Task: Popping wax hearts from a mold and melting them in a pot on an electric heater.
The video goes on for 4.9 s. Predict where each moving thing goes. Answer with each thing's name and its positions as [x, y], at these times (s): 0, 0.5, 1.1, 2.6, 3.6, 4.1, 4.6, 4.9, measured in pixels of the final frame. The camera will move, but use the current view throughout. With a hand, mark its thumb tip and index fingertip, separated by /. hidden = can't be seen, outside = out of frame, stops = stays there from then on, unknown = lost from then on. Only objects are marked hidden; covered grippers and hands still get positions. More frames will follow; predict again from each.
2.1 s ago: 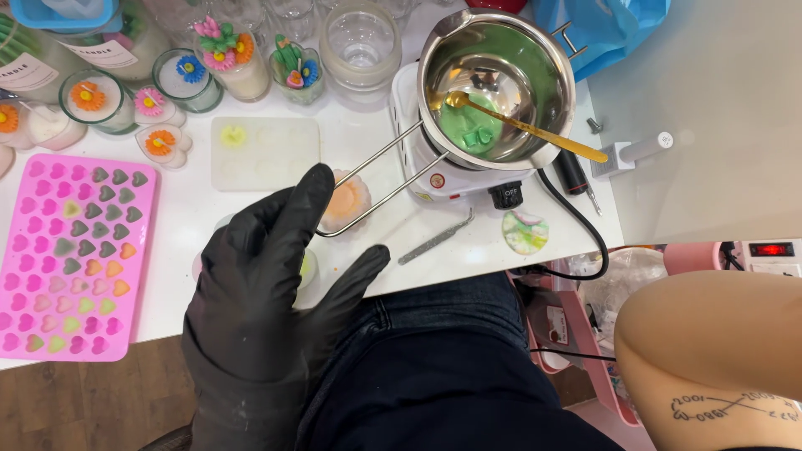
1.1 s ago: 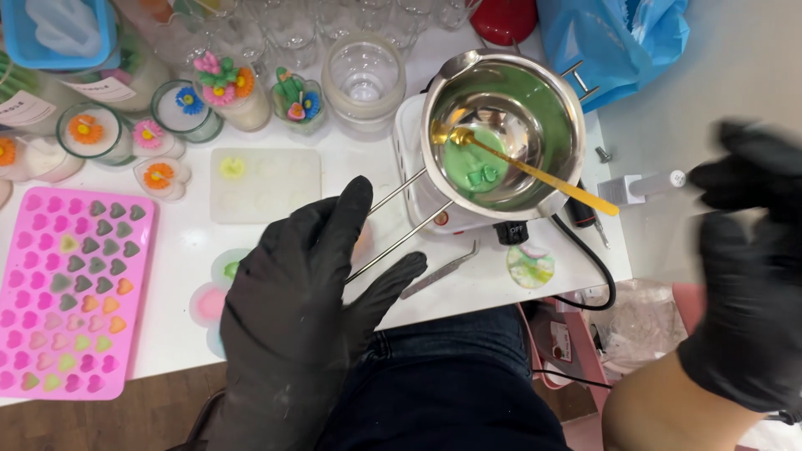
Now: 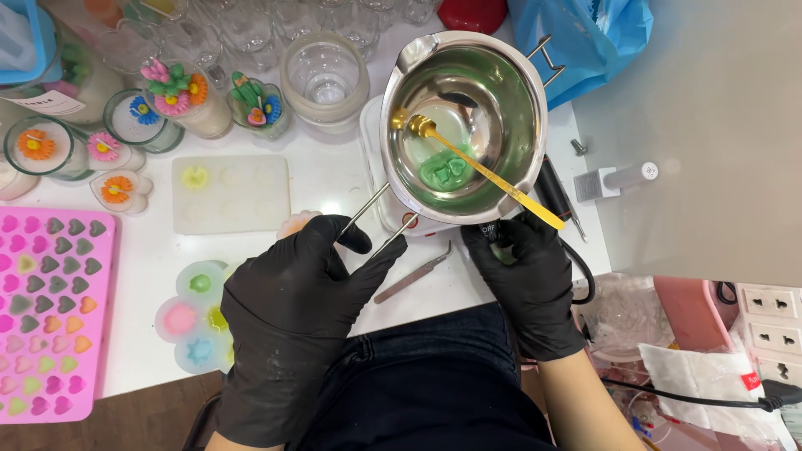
black heater dial knob: [493, 232] [483, 233] [475, 233] [482, 233] stops
left hand: [390, 245]/[354, 239] [387, 242]/[351, 235] [386, 242]/[351, 236] [413, 248]/[365, 199] stops
right hand: [469, 237]/[495, 234] [463, 240]/[502, 221] [491, 227]/[494, 200] [465, 242]/[489, 220] [476, 234]/[493, 236] stops

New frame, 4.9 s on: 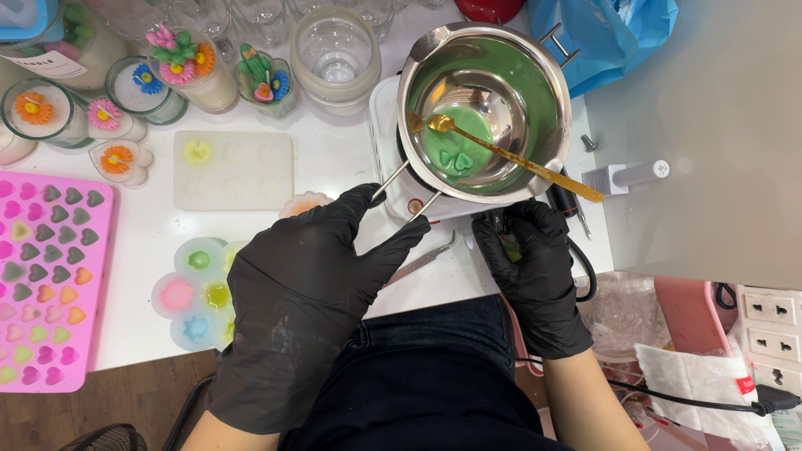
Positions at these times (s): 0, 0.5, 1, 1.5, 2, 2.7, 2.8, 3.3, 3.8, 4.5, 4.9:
left hand: [422, 234]/[375, 184] [421, 234]/[374, 186] [420, 236]/[373, 186] [423, 236]/[375, 185] [422, 238]/[375, 186] [420, 238]/[373, 187] [421, 238]/[373, 188] [422, 236]/[375, 188] [419, 240]/[380, 195] [406, 246]/[370, 196] [409, 245]/[371, 195]

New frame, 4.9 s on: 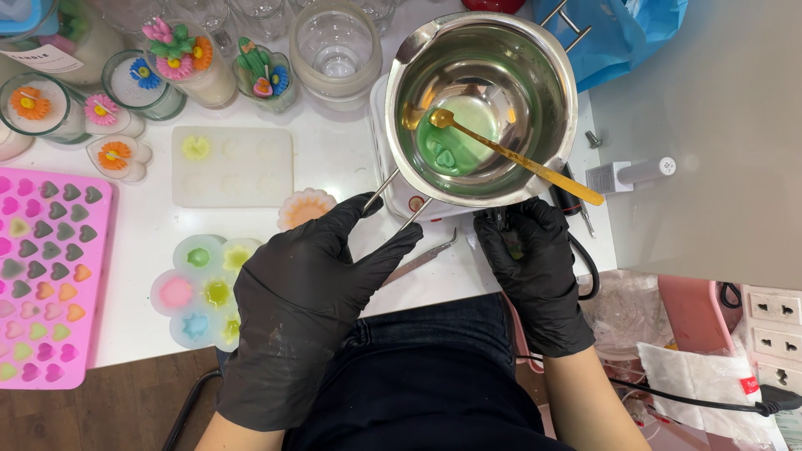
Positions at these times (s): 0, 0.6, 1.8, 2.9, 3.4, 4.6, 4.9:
long gold spoon: [516, 157] [519, 160] [551, 158] [547, 166] [535, 167] [528, 134] [528, 134]
left hand: [408, 242]/[371, 190] [424, 240]/[377, 184] [413, 258]/[372, 201] [417, 248]/[377, 196] [411, 247]/[371, 200] [426, 226]/[374, 181] [428, 235]/[379, 191]
right hand: [482, 224]/[496, 210] [554, 192]/[581, 174] [629, 169]/[645, 175] [647, 167]/[647, 173] [654, 152]/[640, 160] [532, 207]/[542, 193] [482, 217]/[500, 183]

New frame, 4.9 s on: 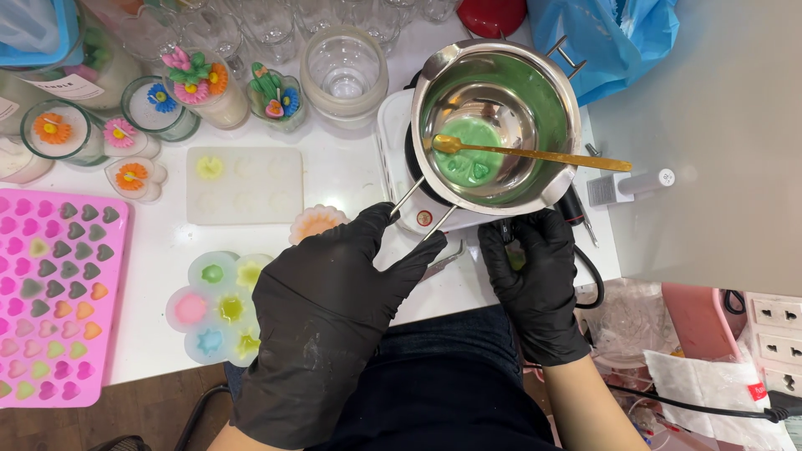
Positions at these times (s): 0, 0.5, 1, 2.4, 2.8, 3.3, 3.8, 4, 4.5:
left hand: [436, 251]/[388, 208] [418, 239]/[380, 204] [365, 238]/[344, 217] [353, 254]/[333, 232] [410, 251]/[370, 214] [424, 254]/[378, 211] [428, 248]/[385, 200] [426, 238]/[386, 192] [350, 214]/[332, 192]
right hand: [487, 232]/[504, 198] [487, 234]/[500, 211] [485, 232]/[502, 199] [482, 233]/[498, 205] [487, 234]/[499, 213] [485, 231]/[505, 233] [474, 232]/[508, 228] [474, 232]/[513, 223] [481, 234]/[518, 225]

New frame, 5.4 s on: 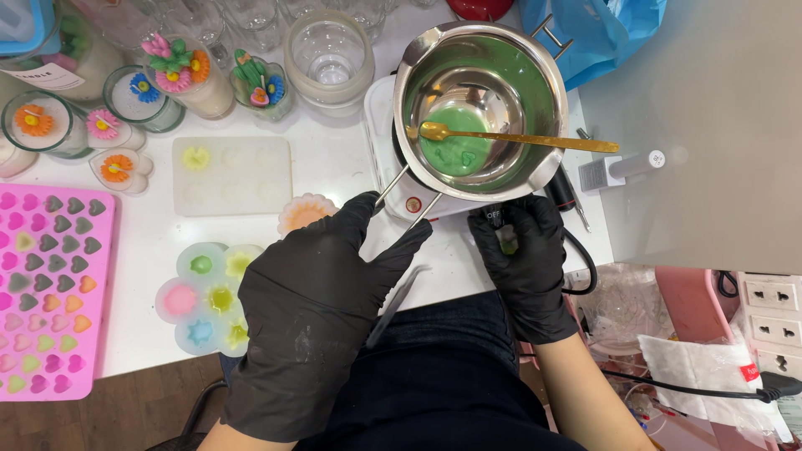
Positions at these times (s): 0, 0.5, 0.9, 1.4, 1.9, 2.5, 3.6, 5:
steel melting pot with wire handle: [480, 110] [471, 110] [475, 114] [465, 100] [469, 88] [478, 115] [106, 218] outside
long gold spoon: [520, 139] [520, 139] [520, 139] [520, 139] [520, 139] [520, 143] [121, 246] outside
black heater dial knob: [491, 215] [461, 199] stops
left hand: [377, 206]/[344, 170] [404, 232]/[365, 195] [411, 240]/[367, 203] [420, 236]/[378, 198] [410, 234]/[370, 196] [412, 247]/[369, 206] [163, 398]/[126, 404] outside
right hand: [471, 223]/[494, 206] [474, 241]/[503, 248] [377, 329]/[359, 307] [381, 297]/[372, 278] [387, 307]/[370, 289] [564, 146]/[606, 83] [236, 168]/[227, 157] [26, 359]/[16, 340]

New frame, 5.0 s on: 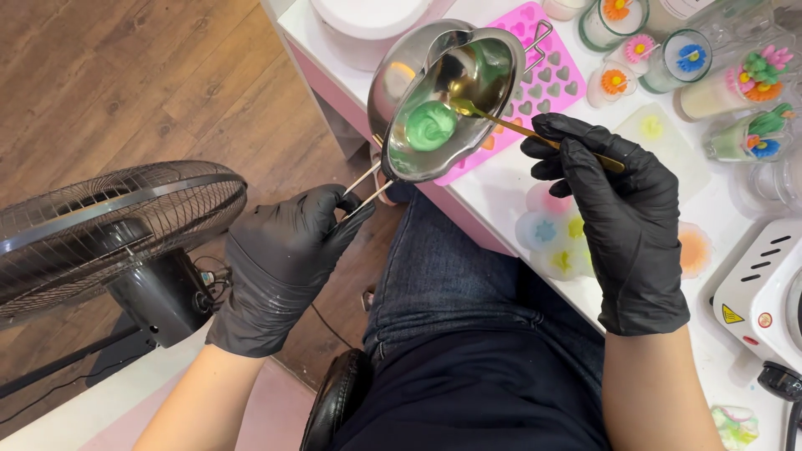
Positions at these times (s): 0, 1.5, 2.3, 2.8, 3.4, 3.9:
steel melting pot with wire handle: [446, 103] [455, 91] [463, 91] stops
long gold spoon: [536, 137] [536, 139] [551, 138] [554, 136] stops
left hand: [359, 209]/[339, 198] [359, 200]/[338, 192] [358, 199]/[343, 190] [358, 198]/[344, 189] [359, 198]/[345, 187] [361, 196]/[347, 183]
right hand: [569, 148]/[552, 121] [561, 160]/[553, 130] [572, 163]/[568, 133] stops

